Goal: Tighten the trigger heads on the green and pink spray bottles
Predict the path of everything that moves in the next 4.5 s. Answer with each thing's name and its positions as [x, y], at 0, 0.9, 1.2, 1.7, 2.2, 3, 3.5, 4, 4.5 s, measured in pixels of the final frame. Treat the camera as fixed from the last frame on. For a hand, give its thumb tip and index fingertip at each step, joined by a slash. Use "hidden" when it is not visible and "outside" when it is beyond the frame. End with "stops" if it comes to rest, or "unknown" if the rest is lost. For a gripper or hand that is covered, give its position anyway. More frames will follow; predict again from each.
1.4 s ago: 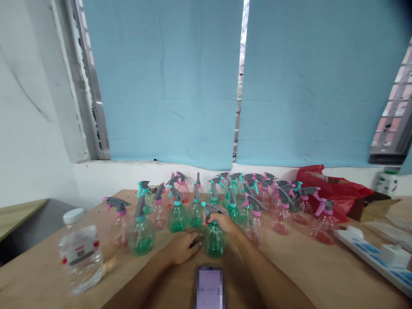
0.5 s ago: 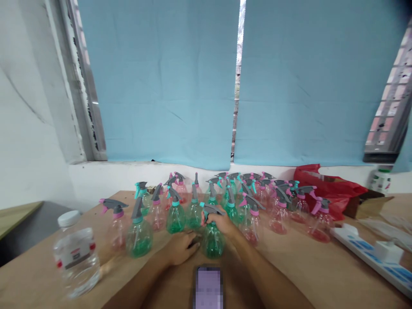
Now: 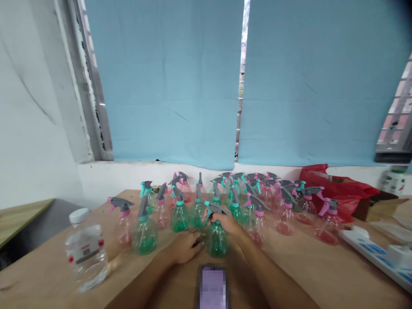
green spray bottle: [218, 235] [217, 235] [218, 235] [217, 235] [219, 224] [297, 212] [279, 225] stops
left hand: [203, 244]/[205, 240] [204, 244]/[205, 240] [204, 244]/[204, 241] [203, 243]/[204, 242] [203, 244]/[207, 239] [203, 244]/[207, 237] [203, 244]/[207, 238] [190, 216]/[189, 208] [185, 214]/[176, 202]
right hand: [213, 219]/[206, 218] [212, 217]/[206, 217] [212, 217]/[203, 213] [210, 215]/[205, 214] [211, 203]/[214, 204] [286, 181]/[289, 179] [273, 201]/[273, 203] unknown

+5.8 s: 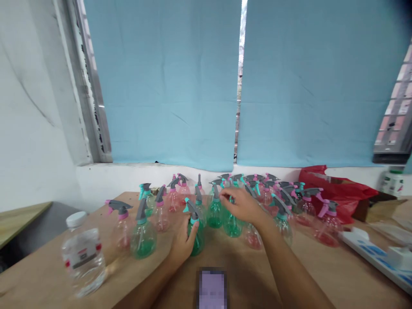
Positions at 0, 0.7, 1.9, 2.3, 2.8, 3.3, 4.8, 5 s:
green spray bottle: [194, 233] [208, 233] [211, 237] [213, 238] [213, 239] [213, 240] [185, 226] [183, 222]
left hand: [196, 223]/[196, 216] [212, 243]/[203, 218] [213, 257]/[212, 226] [203, 260]/[207, 237] [204, 249]/[206, 244] [203, 249]/[207, 244] [189, 223]/[184, 209] [187, 219]/[178, 205]
right hand: [223, 199]/[220, 202] [197, 215]/[196, 213] [207, 222]/[203, 223] [208, 222]/[199, 218] [208, 222]/[200, 219] [208, 222]/[200, 219] [198, 230]/[192, 219] [201, 226]/[194, 217]

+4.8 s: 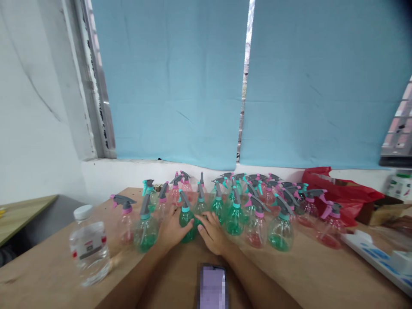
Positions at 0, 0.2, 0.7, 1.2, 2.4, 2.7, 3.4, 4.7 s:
green spray bottle: [187, 222] [185, 218] [182, 212] stops
green spray bottle: [201, 209] [201, 209] [201, 209] [200, 211] [205, 218] [209, 224] [213, 233] [214, 234]
left hand: [191, 219]/[186, 206] [189, 215]/[180, 201] [185, 213]/[180, 205] [201, 225]/[198, 207] [200, 225]/[198, 219] [208, 234]/[203, 218] [205, 230]/[206, 235] [200, 245]/[202, 245]
right hand: [200, 227]/[194, 215] [203, 223]/[196, 214] [202, 224]/[196, 215] [204, 222]/[198, 217] [208, 215]/[209, 210] [207, 215]/[208, 205] [209, 213]/[203, 212] [210, 216]/[205, 218]

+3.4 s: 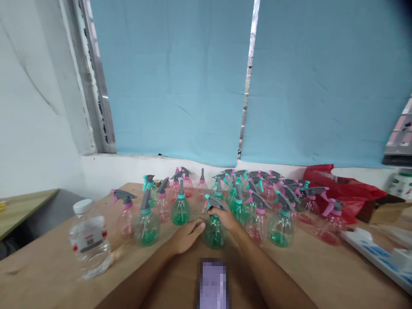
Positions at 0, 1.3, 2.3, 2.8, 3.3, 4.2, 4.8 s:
green spray bottle: [214, 228] [214, 230] [214, 230] [208, 222] [199, 216] [199, 209] [199, 207]
left hand: [205, 225]/[206, 230] [200, 241]/[202, 240] [199, 241]/[203, 239] [206, 234]/[205, 214] [200, 232]/[197, 206] [198, 219]/[199, 214] [202, 229]/[208, 221]
right hand: [209, 209]/[203, 208] [210, 212]/[206, 214] [210, 212]/[205, 213] [205, 211]/[204, 204] [202, 218]/[203, 207] [214, 210]/[211, 198] [215, 209]/[212, 199]

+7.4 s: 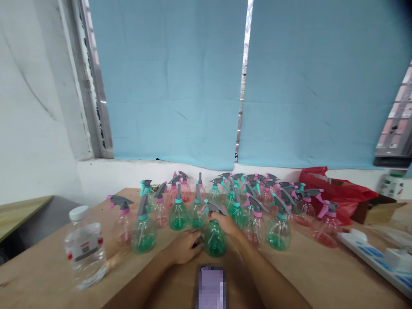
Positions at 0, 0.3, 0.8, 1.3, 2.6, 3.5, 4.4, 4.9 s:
green spray bottle: [216, 235] [215, 236] [215, 235] [215, 235] [214, 218] [213, 213] stops
left hand: [202, 245]/[202, 245] [202, 246]/[201, 246] [202, 245]/[201, 245] [202, 245]/[200, 245] [202, 246]/[202, 242] [203, 246]/[207, 229] stops
right hand: [211, 214]/[206, 216] [211, 215]/[206, 215] [211, 215]/[203, 212] [210, 215]/[204, 214] [211, 212]/[219, 198] [216, 211]/[218, 199] [230, 194]/[232, 196] [234, 190]/[231, 190]

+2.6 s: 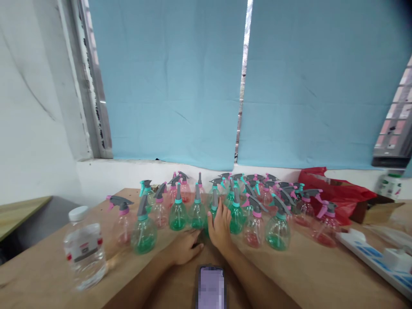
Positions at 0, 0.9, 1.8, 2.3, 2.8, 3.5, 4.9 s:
green spray bottle: [214, 218] [213, 213] [215, 198] stops
green spray bottle: [236, 215] [236, 215] [233, 216] [232, 210] [215, 220] [214, 230] [214, 235]
left hand: [202, 246]/[202, 242] [203, 247]/[207, 229] [203, 246]/[207, 229] [202, 247]/[207, 227] [202, 247]/[206, 235] stops
right hand: [211, 213]/[219, 198] [216, 212]/[218, 199] [230, 194]/[232, 196] [234, 191]/[231, 191] [221, 194]/[218, 193] [210, 206]/[211, 197] [209, 217]/[199, 212]

